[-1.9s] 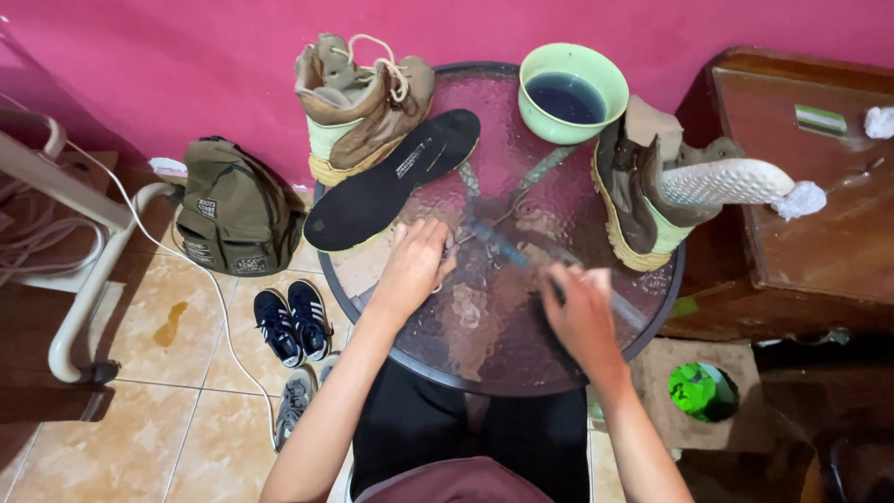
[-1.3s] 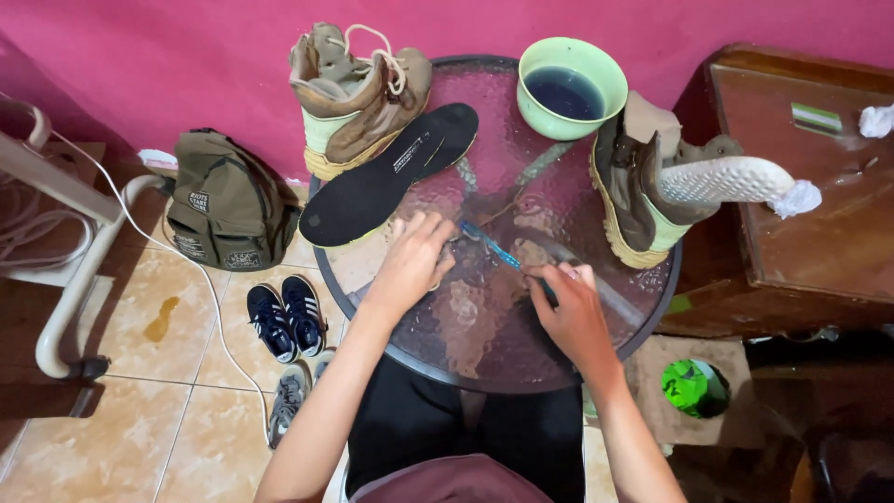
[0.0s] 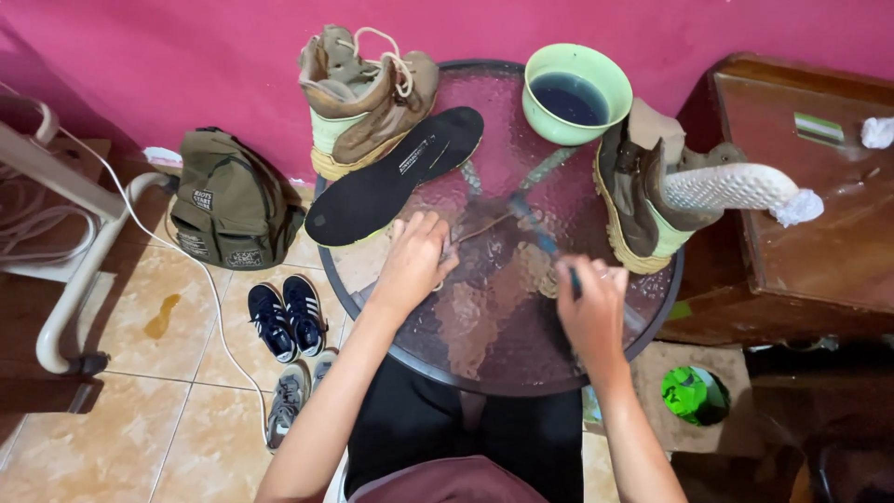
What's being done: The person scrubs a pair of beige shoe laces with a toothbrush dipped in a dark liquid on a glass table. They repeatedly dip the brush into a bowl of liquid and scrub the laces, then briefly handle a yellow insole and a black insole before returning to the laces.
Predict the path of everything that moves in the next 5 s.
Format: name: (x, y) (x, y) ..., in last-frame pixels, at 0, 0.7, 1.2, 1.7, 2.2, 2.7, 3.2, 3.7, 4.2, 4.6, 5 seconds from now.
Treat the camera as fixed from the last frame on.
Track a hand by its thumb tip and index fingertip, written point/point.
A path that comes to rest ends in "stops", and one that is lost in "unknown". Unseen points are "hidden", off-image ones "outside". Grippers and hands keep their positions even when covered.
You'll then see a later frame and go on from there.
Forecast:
blue toothbrush: (546, 243) (541, 245) (530, 252) (513, 258) (518, 260) (520, 259) (541, 250) (556, 246) (596, 238) (598, 237) (585, 232)
loose beige shoelace: (457, 242) (452, 244) (459, 244) (459, 246) (460, 246) (460, 242) (462, 238) (465, 230) (447, 257) (447, 257) (439, 256)
left hand: (453, 261)/(441, 248) (450, 266)/(439, 255) (456, 265)/(457, 241) (462, 250)/(447, 254) (457, 259)/(457, 242) (455, 259)/(456, 246) (453, 259)/(456, 243) (458, 263)/(461, 235) (484, 213)/(512, 184) (499, 202)/(520, 187) (508, 203)/(523, 200)
right hand: (558, 268)/(558, 266) (555, 271)/(557, 265) (547, 281)/(551, 277) (535, 288)/(539, 282) (531, 285)/(536, 279) (536, 287)/(540, 283) (554, 273)/(555, 272) (569, 268)/(575, 260) (607, 265)/(608, 251) (603, 271)/(618, 238) (597, 282)/(595, 249)

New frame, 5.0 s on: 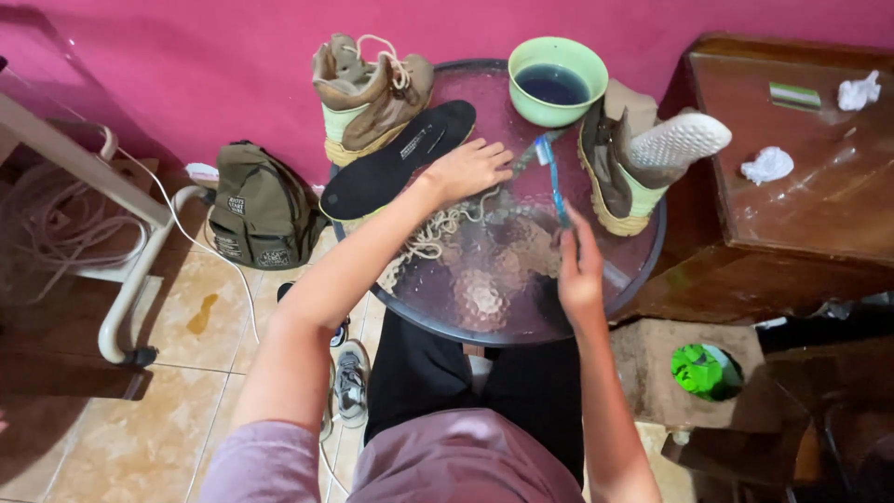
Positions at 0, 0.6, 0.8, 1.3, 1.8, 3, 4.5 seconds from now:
blue toothbrush: (556, 189) (531, 205) (587, 208) (590, 213) (538, 182) (551, 102) (486, 213)
loose beige shoelace: (437, 229) (431, 228) (459, 224) (537, 172) (530, 172) stops
left hand: (496, 178)/(510, 174) (410, 248)/(407, 225) (448, 231)/(449, 213) (518, 136)/(523, 129) (441, 195)/(438, 196) (444, 209)/(437, 202) (440, 220)/(432, 204)
right hand: (570, 233)/(566, 204) (503, 242)/(508, 242) (549, 242)/(549, 248) (565, 245)/(557, 258) (549, 214)/(558, 200) (551, 122)/(556, 105) (501, 231)/(496, 217)

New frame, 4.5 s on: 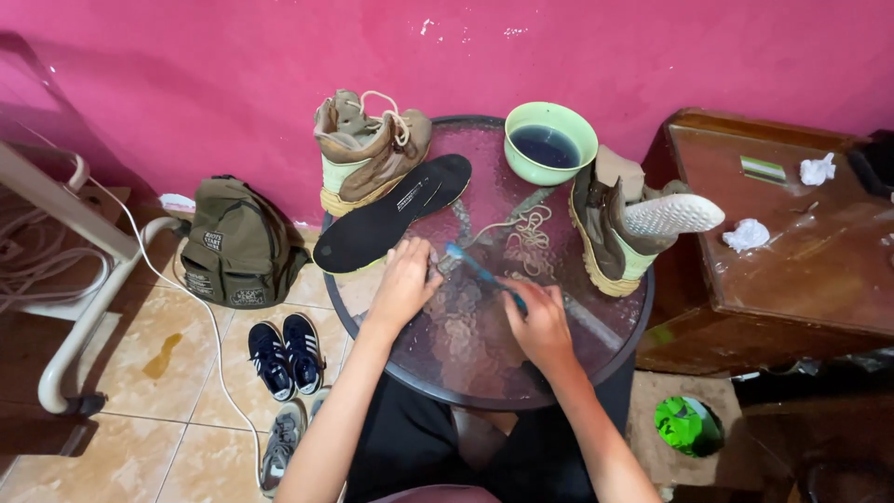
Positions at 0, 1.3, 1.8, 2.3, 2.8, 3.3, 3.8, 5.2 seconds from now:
blue toothbrush: (487, 277) (485, 276) (485, 282) (485, 279) (487, 278) (491, 275) (496, 273) (509, 269)
right hand: (502, 296)/(498, 282) (502, 296)/(496, 283) (501, 301)/(497, 291) (504, 297)/(498, 289) (506, 300)/(497, 291) (510, 297)/(504, 288) (513, 293)/(505, 282) (525, 291)/(520, 282)

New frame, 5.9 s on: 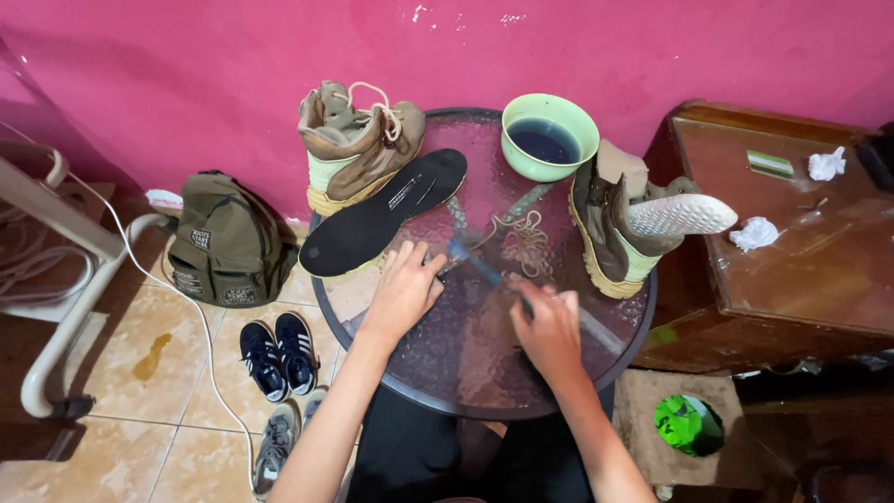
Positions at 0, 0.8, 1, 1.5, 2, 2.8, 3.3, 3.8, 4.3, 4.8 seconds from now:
blue toothbrush: (492, 275) (501, 273) (489, 284) (515, 264) (513, 265) (505, 270) (492, 275) (489, 275) (481, 286) (483, 285)
right hand: (522, 300)/(516, 290) (526, 299)/(518, 289) (510, 303)/(504, 295) (535, 291)/(528, 278) (532, 291)/(521, 277) (523, 294)/(517, 284) (516, 305)/(508, 286) (512, 301)/(508, 289) (497, 305)/(493, 295) (501, 304)/(497, 294)

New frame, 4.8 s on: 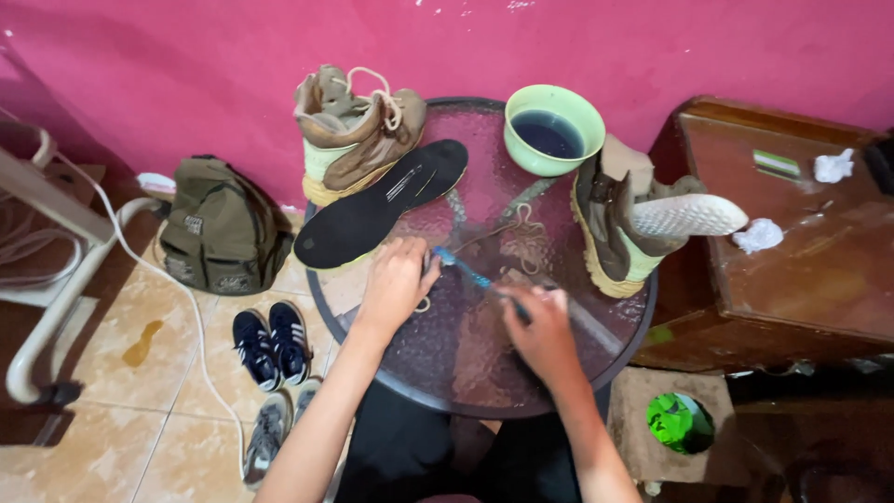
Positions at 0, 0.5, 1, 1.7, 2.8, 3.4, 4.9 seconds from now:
blue toothbrush: (482, 281) (504, 271) (511, 262) (491, 275) (509, 264) (500, 270) (510, 268)
right hand: (499, 301)/(496, 291) (522, 294)/(516, 283) (528, 287)/(523, 277) (507, 295)/(505, 284) (527, 289)/(519, 275) (520, 297)/(513, 285) (526, 290)/(521, 281)

